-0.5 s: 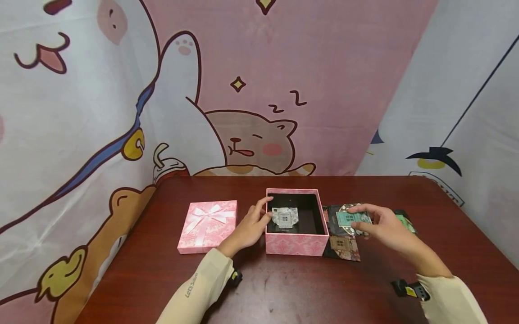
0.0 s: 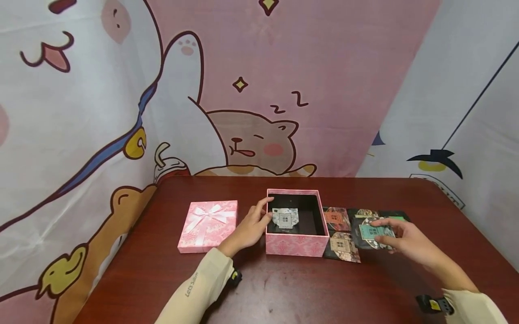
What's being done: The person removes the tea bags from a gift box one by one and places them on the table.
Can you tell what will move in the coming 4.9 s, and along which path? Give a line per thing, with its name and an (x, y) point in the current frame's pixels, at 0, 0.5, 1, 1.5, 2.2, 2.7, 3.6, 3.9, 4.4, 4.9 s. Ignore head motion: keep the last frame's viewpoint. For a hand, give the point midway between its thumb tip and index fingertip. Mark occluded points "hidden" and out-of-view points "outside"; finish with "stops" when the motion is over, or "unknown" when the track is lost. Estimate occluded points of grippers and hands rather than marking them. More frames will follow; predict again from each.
tea bag with teal label: (374, 233) (379, 241) (377, 246) (376, 248) stops
right hand: (378, 230) (383, 239) (383, 242) (392, 240) (371, 221) (336, 206) (297, 209) (293, 209) (292, 211) (290, 212)

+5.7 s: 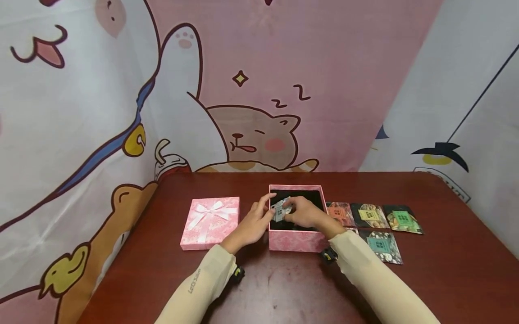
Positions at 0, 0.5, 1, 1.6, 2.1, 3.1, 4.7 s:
tea bag with white label: (282, 212) (282, 211) (282, 208) (300, 204) (316, 205) (387, 223) (421, 257)
right hand: (289, 213) (289, 213) (291, 209) (312, 204) (330, 205) (403, 223) unknown

